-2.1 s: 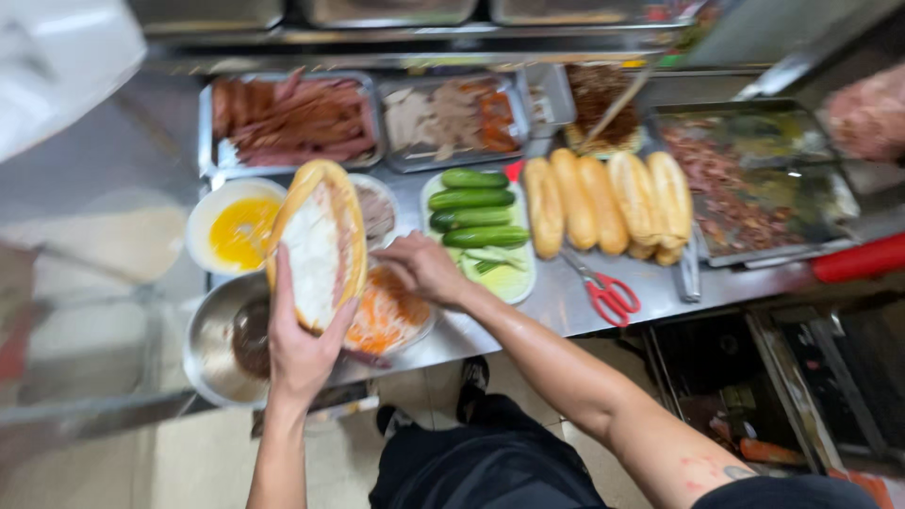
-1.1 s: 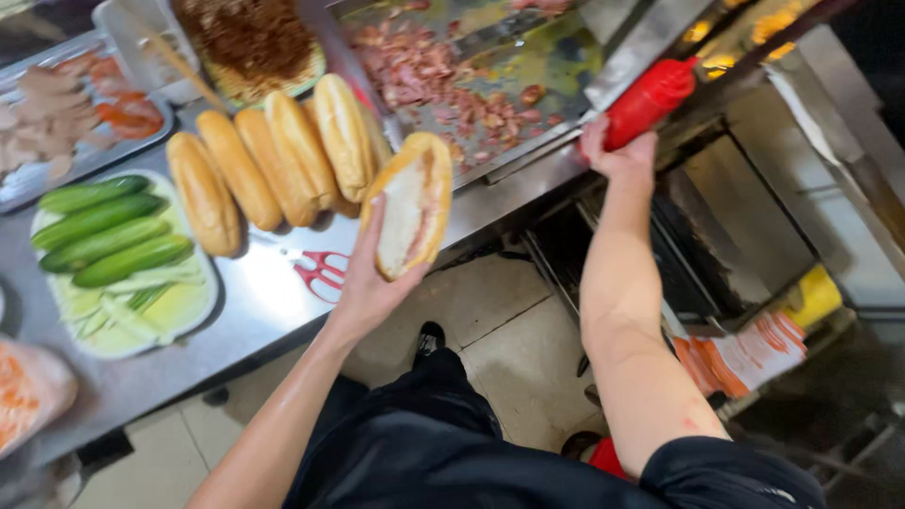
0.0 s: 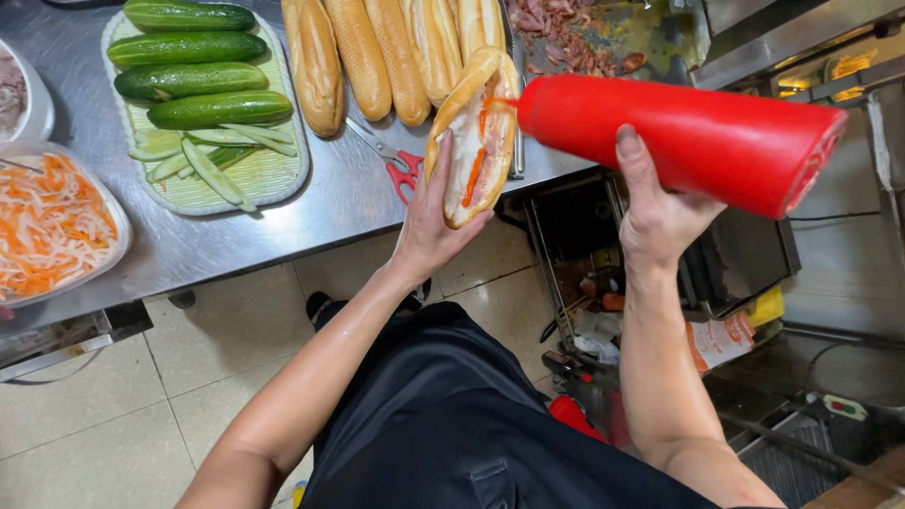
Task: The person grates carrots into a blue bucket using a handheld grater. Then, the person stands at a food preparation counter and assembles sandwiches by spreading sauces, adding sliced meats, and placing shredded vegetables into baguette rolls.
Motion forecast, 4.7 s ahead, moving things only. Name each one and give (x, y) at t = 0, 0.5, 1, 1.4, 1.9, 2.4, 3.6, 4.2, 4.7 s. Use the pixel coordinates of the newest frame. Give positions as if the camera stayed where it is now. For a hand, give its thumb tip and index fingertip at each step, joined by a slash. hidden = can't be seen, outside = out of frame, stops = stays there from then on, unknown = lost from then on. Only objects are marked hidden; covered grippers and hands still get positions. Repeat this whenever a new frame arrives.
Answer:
split baguette roll with spread and chili sauce: (474, 137) (465, 124) (407, 28) (367, 52) stops
split baguette sandwich roll: (314, 64) (314, 64) (314, 64) (322, 39) (360, 87) (376, 164) (143, 212) (164, 236) (200, 216)
red squeeze bottle: (672, 139) (602, 138) (696, 110) (728, 100) (694, 118) stops
metal tongs: (518, 139) (518, 139) (518, 139) (518, 139) (518, 139) (518, 139) (505, 90) (298, 181) (298, 176)
left hand: (489, 216)/(442, 133) (481, 201)/(429, 116) (443, 77)/outside (353, 76)/(315, 43) (370, 108)/(346, 79) (356, 202)/(355, 175) (211, 266)/(94, 219) (231, 288)/(116, 249) (263, 269)/(142, 225)
right hand: (621, 140)/(685, 114) (651, 132)/(614, 123) (712, 117)/(675, 98) (718, 110)/(681, 99) (598, 128)/(576, 108) (440, 169)/(430, 108) (499, 153)/(514, 128) (346, 220)/(337, 190) (328, 224)/(334, 184)

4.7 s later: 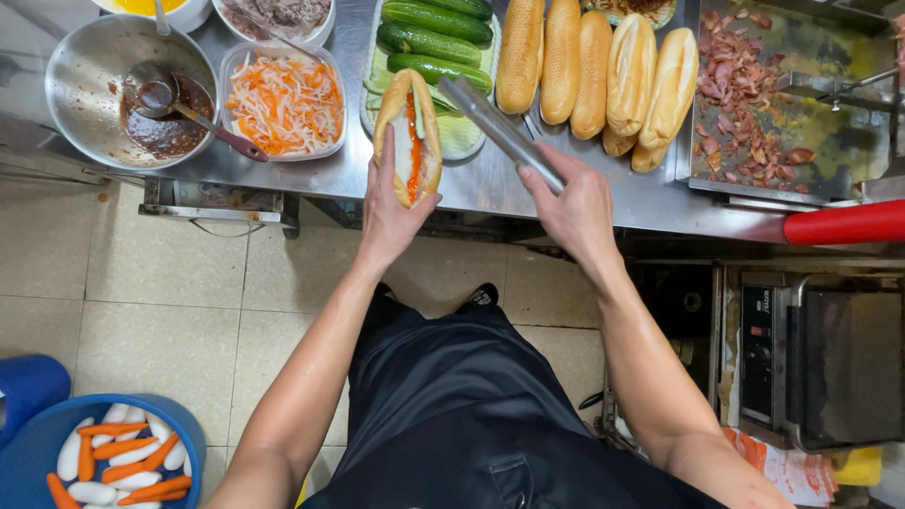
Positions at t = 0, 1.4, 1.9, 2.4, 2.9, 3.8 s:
split baguette sandwich roll: (409, 139) (832, 224) (893, 330) (885, 314) (788, 234) (414, 87)
metal tongs: (501, 133) hidden (727, 166) (727, 166) (727, 166) (556, 43)
left hand: (437, 198)/(383, 123) (745, 275)/(777, 188) (814, 358)/(860, 302) (804, 344)/(846, 285) (704, 254)/(740, 198) (428, 139)/(381, 71)
right hand: (521, 173)/(536, 145) (747, 213)/(768, 210) (749, 336)/(749, 324) (739, 324)/(736, 320) (764, 253)/(766, 251) (575, 77)/(587, 64)

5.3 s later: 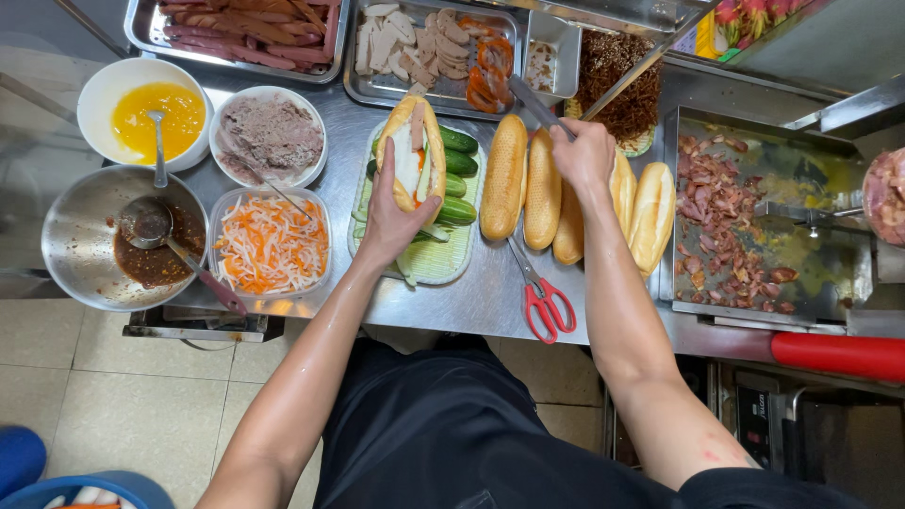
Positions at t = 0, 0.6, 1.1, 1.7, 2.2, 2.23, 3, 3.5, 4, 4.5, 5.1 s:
split baguette sandwich roll: (412, 153) (425, 143) (387, 130) (346, 142) (321, 140) (314, 140) (255, 117) (565, 190) (731, 274) (722, 272) (735, 256)
metal tongs: (542, 110) (532, 119) (464, 143) (436, 71) (420, 105) (409, 92) (363, 145) (728, 260) (765, 303) (767, 294) (780, 310)
left hand: (436, 202)/(384, 138) (449, 186)/(396, 122) (422, 174)/(351, 116) (389, 186)/(310, 131) (377, 190)/(280, 135) (374, 191)/(276, 136) (327, 180)/(204, 115) (570, 263)/(536, 164) (722, 330)/(711, 250) (715, 327)/(704, 247) (730, 313)/(715, 236)
right hand: (554, 129)/(560, 119) (548, 136)/(551, 122) (496, 167)/(497, 147) (458, 93)/(462, 75) (447, 128)/(441, 96) (436, 119)/(433, 88) (388, 165)/(391, 139) (731, 300)/(755, 283) (780, 333)/(792, 322) (786, 329)/(806, 313) (798, 345)/(813, 331)

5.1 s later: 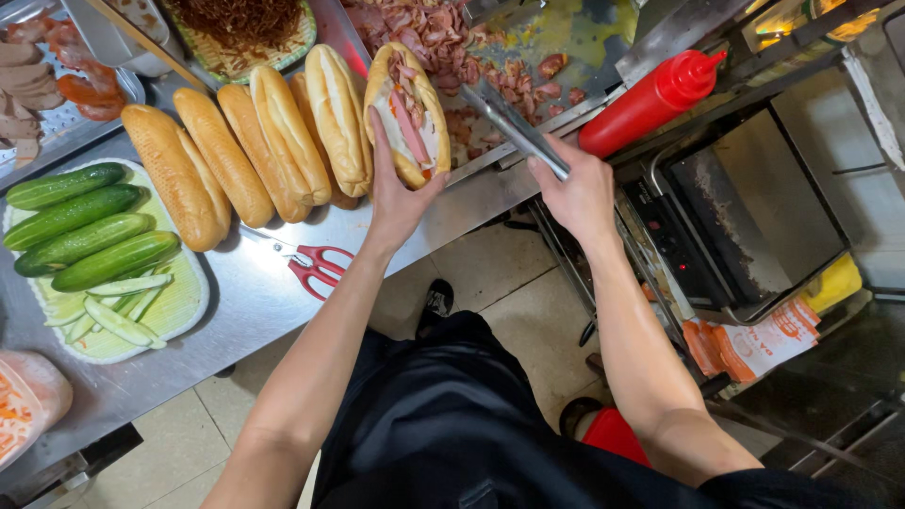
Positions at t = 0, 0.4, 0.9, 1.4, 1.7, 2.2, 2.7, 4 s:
split baguette sandwich roll: (406, 115) (409, 118) (411, 117) (305, 141) (82, 271) outside outside outside
metal tongs: (515, 129) (511, 142) (530, 123) (411, 193) (131, 258) outside outside outside
left hand: (448, 175)/(368, 108) (451, 174)/(372, 109) (456, 174)/(370, 110) (381, 205)/(255, 152) (213, 317)/(31, 299) outside outside outside
right hand: (530, 162)/(543, 134) (532, 179)/(534, 150) (555, 146)/(557, 117) (457, 211)/(449, 169) (193, 285)/(177, 236) outside outside outside

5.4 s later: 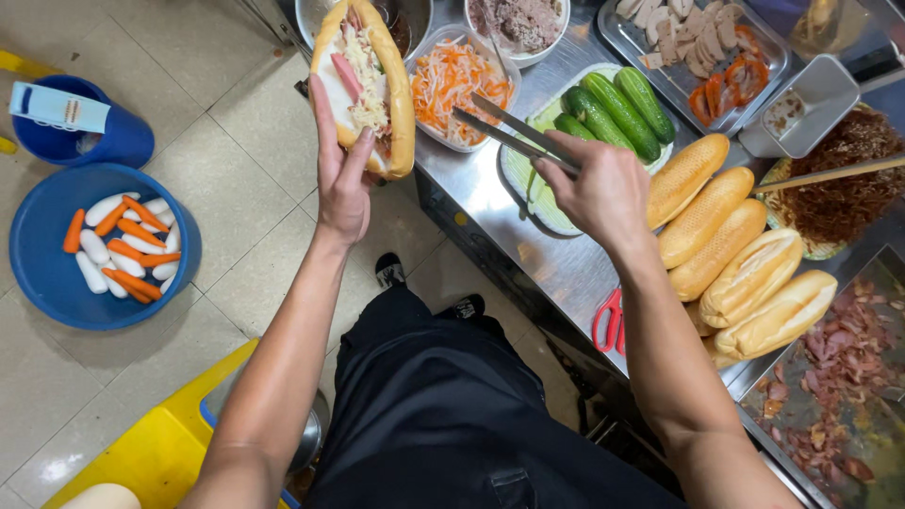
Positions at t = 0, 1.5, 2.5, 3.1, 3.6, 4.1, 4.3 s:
split baguette sandwich roll: (362, 88) (395, 15) (362, 38) (408, 42) (467, 48) (383, 55) (375, 51)
metal tongs: (519, 136) (495, 83) (517, 101) (494, 77) (592, 44) (502, 119) (498, 118)
left hand: (370, 134)/(315, 75) (384, 86)/outside (349, 94)/(327, 15) (385, 118)/(369, 22) (434, 124)/(430, 25) (365, 117)/(345, 33) (356, 118)/(337, 32)
right hand: (540, 164)/(553, 137) (481, 130)/(507, 94) (515, 141)/(534, 116) (488, 118)/(513, 81) (568, 115)/(576, 98) (501, 150)/(523, 132) (499, 159)/(521, 137)

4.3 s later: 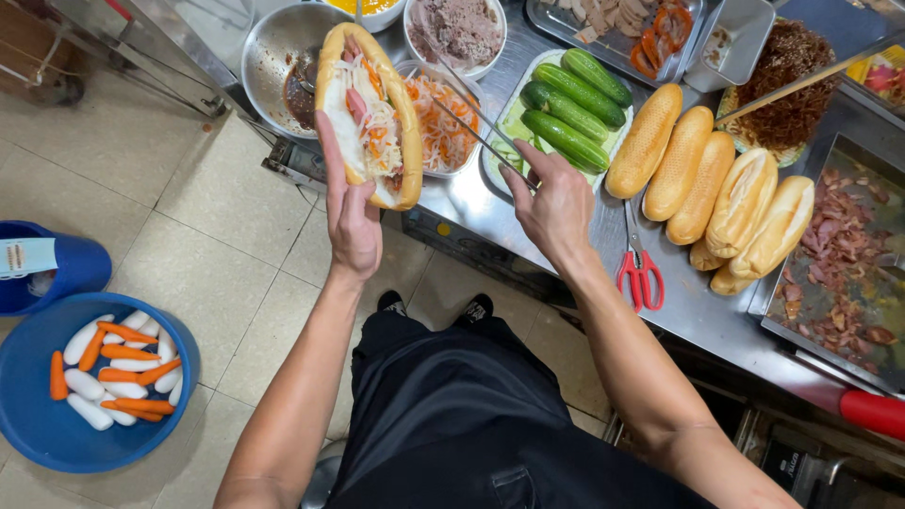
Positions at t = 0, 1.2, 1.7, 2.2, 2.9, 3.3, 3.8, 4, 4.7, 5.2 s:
split baguette sandwich roll: (369, 116) (464, 118) (364, 63) (397, 87) (250, 150) (235, 179) (241, 175) (250, 168) (263, 175) (266, 170)
metal tongs: (485, 134) (496, 36) (441, 157) (435, 125) (541, 138) stops
small ladle with maroon handle: (316, 101) (316, 101) (316, 101) (316, 101) (316, 101) (282, 88) (307, 87) (324, 84) (327, 98) (351, 100)
left hand: (372, 184)/(326, 109) (440, 119)/(444, 86) (314, 82)/(346, 39) (348, 108)/(375, 63) (258, 204)/(248, 138) (239, 234)/(236, 171) (238, 229)/(242, 168) (246, 218)/(252, 159) (259, 225)/(266, 168) (260, 223)/(270, 165)
right hand: (506, 175)/(519, 147) (515, 108)/(480, 104) (477, 212)/(483, 174) (466, 183)/(478, 137) (447, 181)/(465, 143) (374, 103)/(379, 86) (409, 82)/(405, 81) (416, 88)/(414, 80) (385, 109)/(380, 94) (432, 77)/(427, 71)

